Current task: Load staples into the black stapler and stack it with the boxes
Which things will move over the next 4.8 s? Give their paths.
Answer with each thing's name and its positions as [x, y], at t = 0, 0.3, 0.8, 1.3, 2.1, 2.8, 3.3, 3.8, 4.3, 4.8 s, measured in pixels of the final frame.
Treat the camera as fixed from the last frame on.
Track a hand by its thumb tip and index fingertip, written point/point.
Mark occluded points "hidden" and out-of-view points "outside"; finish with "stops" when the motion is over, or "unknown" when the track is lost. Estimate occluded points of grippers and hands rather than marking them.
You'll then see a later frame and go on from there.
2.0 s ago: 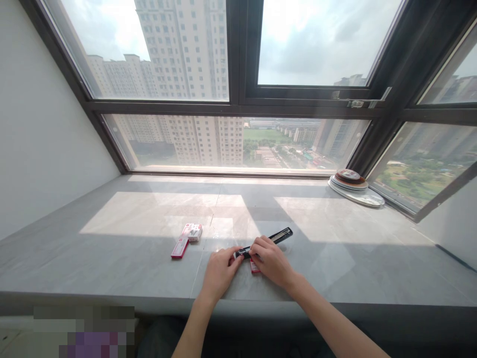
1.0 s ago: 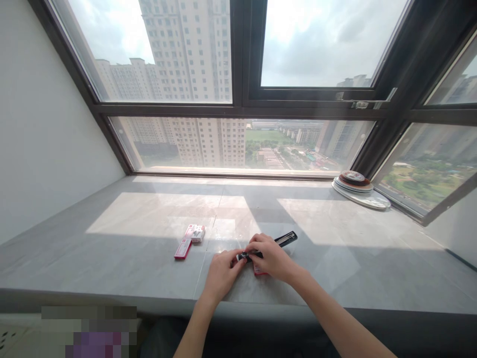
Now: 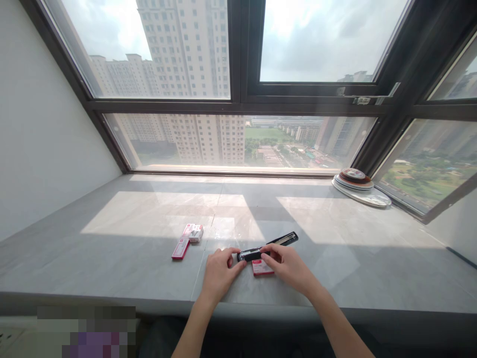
black stapler: [265, 249] [266, 250] [252, 252] [279, 252] [269, 259] stops
pink staple box: [262, 268] [262, 268] [262, 268] [247, 263] [264, 278] stops
pink staple box: [180, 249] [180, 249] [180, 249] [180, 249] [183, 252] [257, 264] [259, 266] [259, 266] [259, 269] [259, 272]
pink staple box: [188, 231] [188, 231] [188, 231] [188, 231] [188, 231] [188, 231] [188, 231] [204, 258] [262, 261] [259, 261]
small white patterned box: [196, 233] [196, 233] [196, 233] [196, 233] [196, 233] [196, 233] [196, 233] [196, 233] [196, 233] [239, 235]
left hand: [244, 262]/[241, 254] [245, 261]/[242, 254] [241, 263]/[243, 252] [244, 276]/[254, 251] [190, 253]/[178, 241] [258, 281]/[259, 253] [216, 237]/[219, 222] [207, 266]/[206, 248] [258, 268]/[255, 243] [240, 230]/[238, 233]
right hand: [267, 257]/[265, 258] [289, 244]/[284, 237] [259, 253]/[259, 256] [282, 249]/[278, 245] [274, 259]/[274, 249] [271, 262]/[270, 254] [272, 262]/[272, 255] [271, 262]/[271, 255] [274, 262]/[273, 253] [263, 281]/[264, 251]

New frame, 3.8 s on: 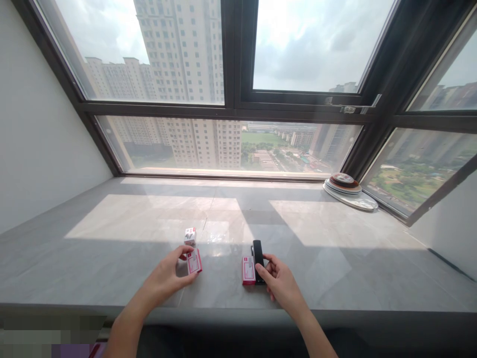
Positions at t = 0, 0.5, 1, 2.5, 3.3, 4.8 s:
black stapler: [259, 262] [260, 261] [259, 260] [321, 240] stops
pink staple box: [249, 282] [249, 280] [249, 278] [314, 253] stops
pink staple box: [248, 268] [248, 271] [249, 274] [314, 248] stops
pink staple box: [194, 262] [251, 264] [249, 263] [314, 243] stops
small white patterned box: [190, 236] [190, 236] [231, 238] [305, 230] stops
left hand: [197, 269]/[196, 251] [247, 271]/[245, 245] [231, 232]/[230, 236] [234, 260]/[238, 257] [203, 260]/[206, 251] [210, 263]/[211, 246]
right hand: [260, 264]/[261, 258] [263, 264]/[264, 256] [252, 284]/[254, 254] [329, 272]/[338, 285] [315, 269]/[324, 284] [316, 268]/[322, 283]

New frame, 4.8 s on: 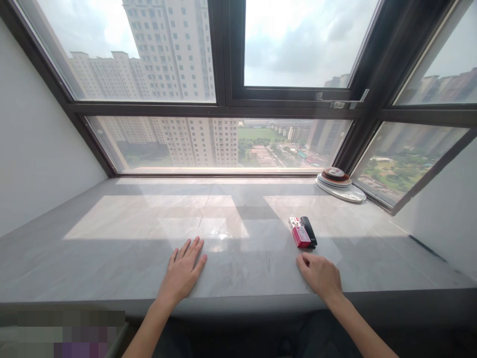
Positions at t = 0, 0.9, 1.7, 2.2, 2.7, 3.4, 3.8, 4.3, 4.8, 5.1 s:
black stapler: [309, 232] [309, 232] [309, 232] [309, 232] [283, 236] [267, 244] [266, 244] [265, 246] [260, 242] [243, 244]
pink staple box: [302, 244] [302, 244] [302, 244] [302, 244] [275, 247] [226, 241] [224, 245] [228, 248] [244, 262] [239, 267]
pink staple box: [302, 240] [302, 240] [302, 240] [302, 240] [275, 242] [221, 238] [207, 233] stops
pink staple box: [302, 235] [302, 235] [302, 235] [302, 235] [275, 237] [218, 236] [196, 237] [189, 257] stops
small white patterned box: [294, 223] [294, 223] [294, 223] [294, 223] [269, 226] [228, 227] stops
left hand: [204, 257]/[205, 241] [202, 258]/[204, 242] [202, 258]/[203, 244] [233, 253]/[231, 236] [233, 251]/[231, 237] [224, 239]/[214, 228] [201, 238]/[195, 237] [233, 247]/[231, 237] [247, 267]/[246, 251] [244, 273]/[245, 251]
right hand: [303, 256]/[308, 270] [305, 257]/[309, 270] [303, 261]/[307, 274] [281, 247]/[281, 248] [280, 231]/[279, 239] [268, 240]/[265, 246] [267, 240]/[265, 243] [266, 242]/[264, 244] [263, 244]/[259, 235] [239, 244]/[237, 237]

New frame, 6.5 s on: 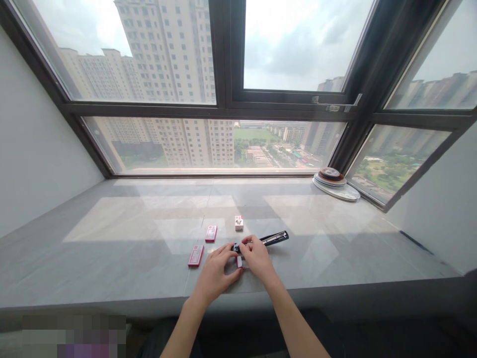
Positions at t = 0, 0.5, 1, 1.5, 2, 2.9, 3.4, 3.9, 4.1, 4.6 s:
black stapler: [261, 242] [261, 242] [261, 242] [259, 243] [245, 244] [255, 244] [259, 242] [204, 246] [191, 241] [191, 240]
pink staple box: [241, 262] [241, 262] [254, 260] [256, 260] [253, 260] [219, 247] hidden hidden hidden [179, 252]
pink staple box: [211, 233] [211, 233] [211, 233] [211, 233] [211, 233] [212, 231] [228, 226] [191, 234] [179, 231] [178, 232]
small white patterned box: [238, 223] [238, 223] [238, 223] [238, 223] [238, 223] [238, 223] [236, 226] [198, 235] [186, 231] [185, 232]
left hand: [239, 269]/[242, 257] [238, 267]/[240, 258] [244, 257]/[242, 268] [248, 255]/[246, 256] [258, 261]/[251, 258] [224, 246]/[217, 227] [240, 238]/[240, 226] [199, 249]/[200, 236] [186, 244]/[189, 233] [202, 246]/[206, 234]
right hand: [242, 244]/[243, 245] [244, 264]/[243, 264] [265, 257]/[268, 264] [272, 234]/[270, 231] [248, 248]/[248, 242] [253, 239]/[252, 237] [259, 238]/[256, 241] [206, 244]/[205, 240] [194, 240]/[193, 236] [232, 240]/[232, 229]

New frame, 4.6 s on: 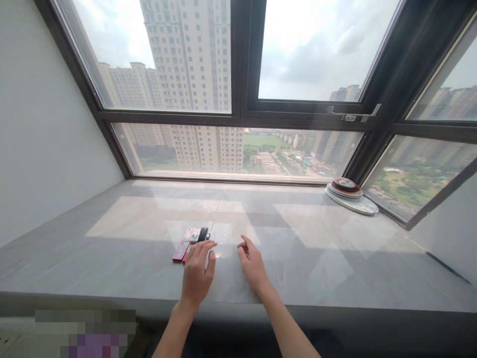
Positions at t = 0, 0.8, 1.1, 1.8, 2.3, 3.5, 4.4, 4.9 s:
black stapler: [203, 236] [203, 236] [203, 236] [203, 236] [203, 236] [203, 236] [203, 236] [210, 247]
left hand: [212, 251]/[216, 238] [250, 264]/[251, 247] [250, 266]/[251, 248] [251, 268]/[250, 251] [250, 268]/[249, 250] [251, 270]/[248, 251] [249, 272]/[249, 252] [239, 308]/[246, 289]
right hand: [242, 246]/[241, 235] [265, 267]/[266, 249] [266, 268]/[267, 249] [267, 268]/[267, 250] [266, 267]/[267, 250] [267, 269]/[267, 252] [260, 261]/[261, 250] [206, 243]/[210, 230]

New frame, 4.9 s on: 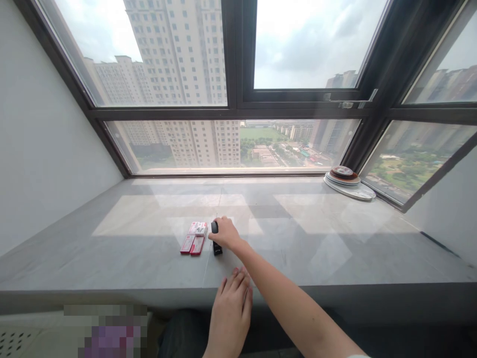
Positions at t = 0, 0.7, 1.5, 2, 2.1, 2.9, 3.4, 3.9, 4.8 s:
black stapler: [216, 239] [263, 239] [267, 237] [267, 237] [267, 237] [267, 237] [274, 240] stops
pink staple box: [198, 245] [198, 245] [257, 257] [269, 255] stops
left hand: [247, 292]/[254, 275] [257, 259]/[255, 243] [252, 264]/[254, 249] [258, 262]/[259, 244] [258, 262]/[259, 244] [260, 253]/[261, 250] [248, 245]/[246, 239] [251, 248]/[249, 243] [252, 249]/[250, 243]
right hand: [212, 235]/[214, 223] [278, 224]/[274, 219] [268, 253]/[267, 259] [279, 250]/[280, 253] [271, 252]/[271, 255] [277, 262]/[275, 253] [262, 247]/[260, 245] [258, 242]/[257, 240] [290, 235]/[287, 232]

